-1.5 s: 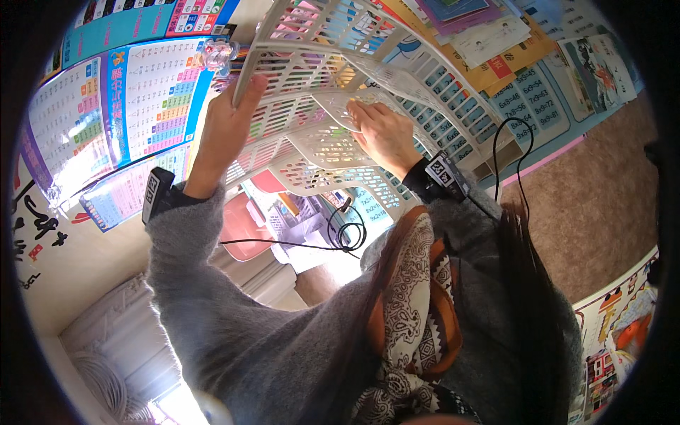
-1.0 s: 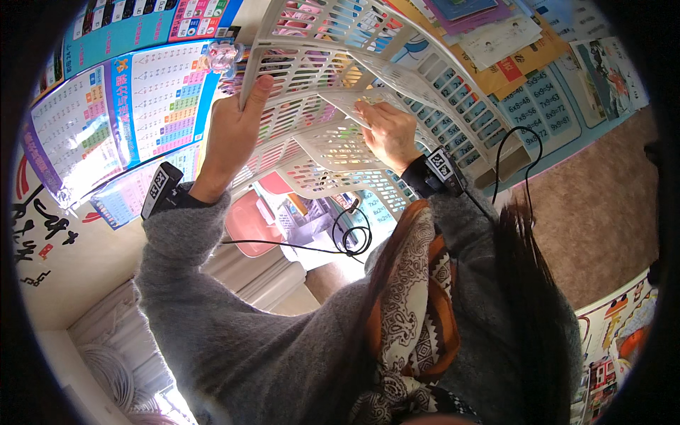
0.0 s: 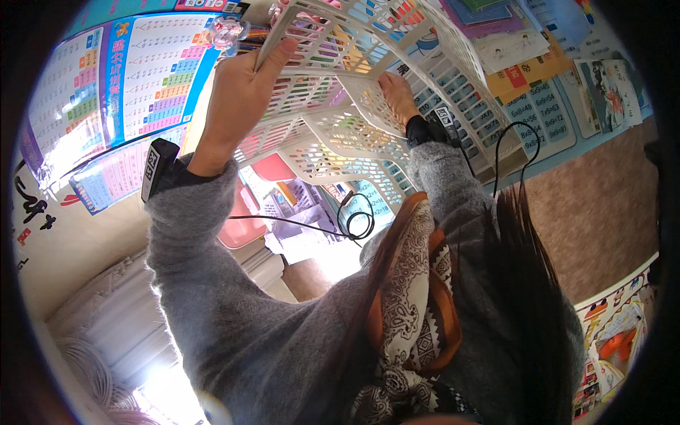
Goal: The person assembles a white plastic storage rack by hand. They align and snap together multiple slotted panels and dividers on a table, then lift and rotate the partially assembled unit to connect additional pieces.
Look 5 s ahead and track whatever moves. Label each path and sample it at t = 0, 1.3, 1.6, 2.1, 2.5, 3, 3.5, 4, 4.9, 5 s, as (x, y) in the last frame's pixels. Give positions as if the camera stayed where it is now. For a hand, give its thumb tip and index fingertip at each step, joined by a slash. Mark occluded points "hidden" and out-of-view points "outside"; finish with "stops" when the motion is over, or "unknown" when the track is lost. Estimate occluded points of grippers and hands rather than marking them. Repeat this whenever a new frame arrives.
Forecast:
white slotted plastic storage rack: (361, 90) (359, 85) (368, 80) (368, 86) (358, 123) (362, 111) (349, 123) (363, 109) (362, 100) (362, 100)
left hand: (291, 46)/(292, 59) (302, 30)/(296, 50) (308, 53)/(300, 61) (316, 51)/(306, 50) (272, 90)/(301, 78) (276, 72)/(294, 56) (245, 95)/(274, 73) (242, 96)/(263, 76) outside/(322, 17) outside/(324, 12)
right hand: (377, 75)/(375, 84) (370, 75)/(372, 87) (373, 74)/(376, 85) (374, 72)/(374, 77) (353, 135)/(362, 110) (337, 117)/(348, 116) (318, 163)/(322, 139) (316, 147)/(320, 145) (359, 81)/(377, 74) (357, 81)/(377, 82)

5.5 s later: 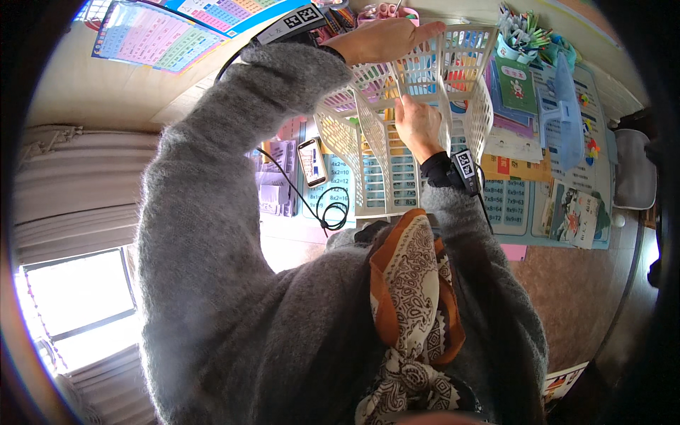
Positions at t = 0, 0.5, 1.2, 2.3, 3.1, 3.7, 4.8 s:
white slotted plastic storage rack: (404, 106) (398, 115) (371, 114) (383, 103) (388, 110) (399, 112) (410, 113)
left hand: (433, 31)/(423, 37) (439, 29)/(427, 40) (408, 143)/(411, 128) (419, 104)/(420, 103) (408, 112)/(417, 107) (463, 100)/(452, 96) (504, 116)/(502, 122)
right hand: (396, 101)/(403, 107) (400, 102)/(409, 102) (500, 32)/(495, 7) (375, 52)/(392, 42) (406, 57)/(409, 43) (462, 52)/(477, 37) (470, 48)/(489, 37)

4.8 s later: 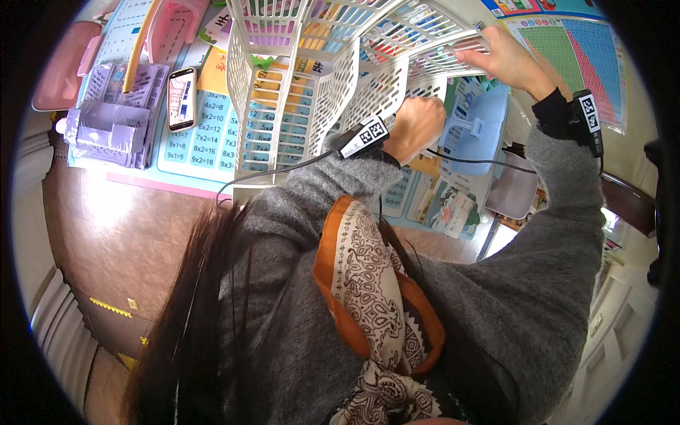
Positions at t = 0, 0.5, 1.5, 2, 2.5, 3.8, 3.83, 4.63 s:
white slotted plastic storage rack: (342, 74) (358, 79) (394, 122) (379, 116) (390, 125) (384, 120) stops
left hand: (432, 115)/(426, 118) (436, 133)/(430, 126) (304, 167)/(319, 167) (284, 139)/(294, 143) (417, 159)/(419, 137) (392, 139)/(405, 118) (392, 138)/(405, 118) (394, 114)/(405, 106)
right hand: (454, 50)/(473, 51) (458, 67)/(474, 61) (549, 219)/(557, 190) (487, 271)/(488, 259) (498, 138)/(487, 118) (491, 92)/(489, 84) stops

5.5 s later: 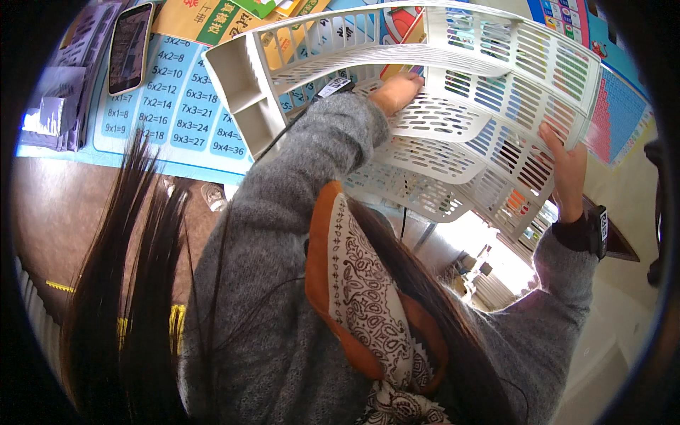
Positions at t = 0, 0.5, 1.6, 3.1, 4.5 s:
white slotted plastic storage rack: (416, 106) (414, 102) (408, 94) (410, 83) (425, 77)
left hand: (419, 80)/(420, 85) (420, 77)/(426, 89) (403, 73)/(399, 78) (468, 109)/(468, 105) (467, 52)/(465, 27)
right hand: (545, 125)/(547, 112) (546, 114)/(551, 98) (530, 107)/(526, 103) (520, 92)/(515, 87) (515, 24)/(505, 28)

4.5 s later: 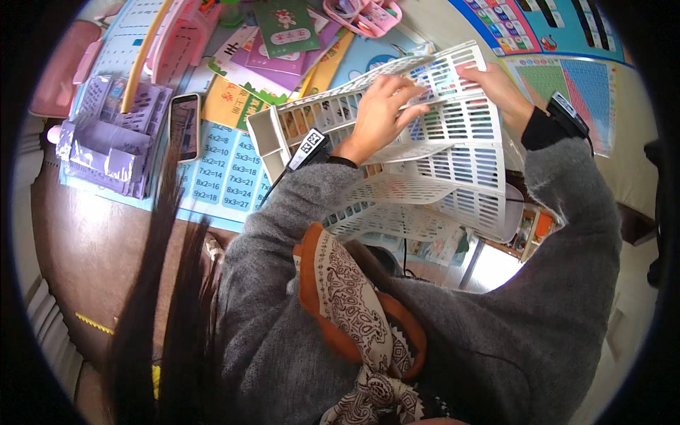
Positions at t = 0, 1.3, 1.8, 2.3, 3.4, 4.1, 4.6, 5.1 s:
white slotted plastic storage rack: (398, 138) (395, 146) (392, 154) (389, 154) (387, 162) (386, 156) (391, 156) (387, 145)
left hand: (423, 109)/(417, 90) (434, 144)/(431, 138) (447, 182)/(444, 160) (442, 187)/(450, 177) (449, 241)/(440, 233) (441, 197)/(450, 189) (430, 155)/(429, 137) (432, 161)/(438, 153)
right hand: (457, 69)/(453, 75) (476, 134)/(465, 145) (474, 160)/(464, 158) (472, 164)/(465, 165) (469, 199)/(463, 192) (468, 158)/(464, 165) (466, 120)/(457, 121) (467, 122)/(460, 125)

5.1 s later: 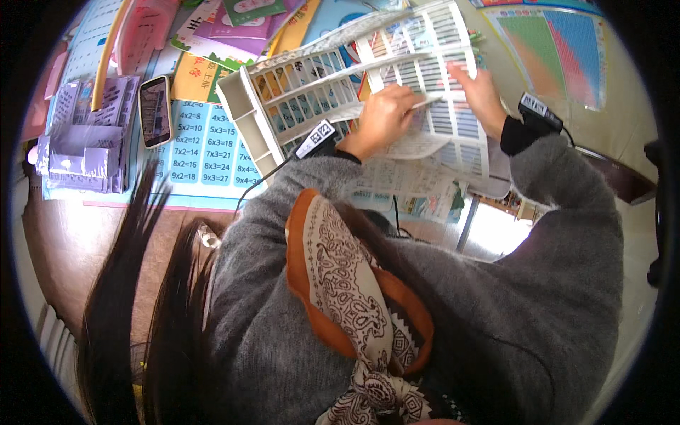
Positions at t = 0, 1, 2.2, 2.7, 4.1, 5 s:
left hand: (417, 109)/(422, 101) (407, 57)/(403, 44) (404, 14)/(394, 10) (322, 36)/(311, 21) (341, 81)/(342, 76) (408, 107)/(415, 96)
right hand: (449, 67)/(442, 72) (432, 22)/(423, 33) outside/(413, 12) (444, 40)/(431, 51) (450, 46)/(438, 65) (475, 39)/(459, 34)

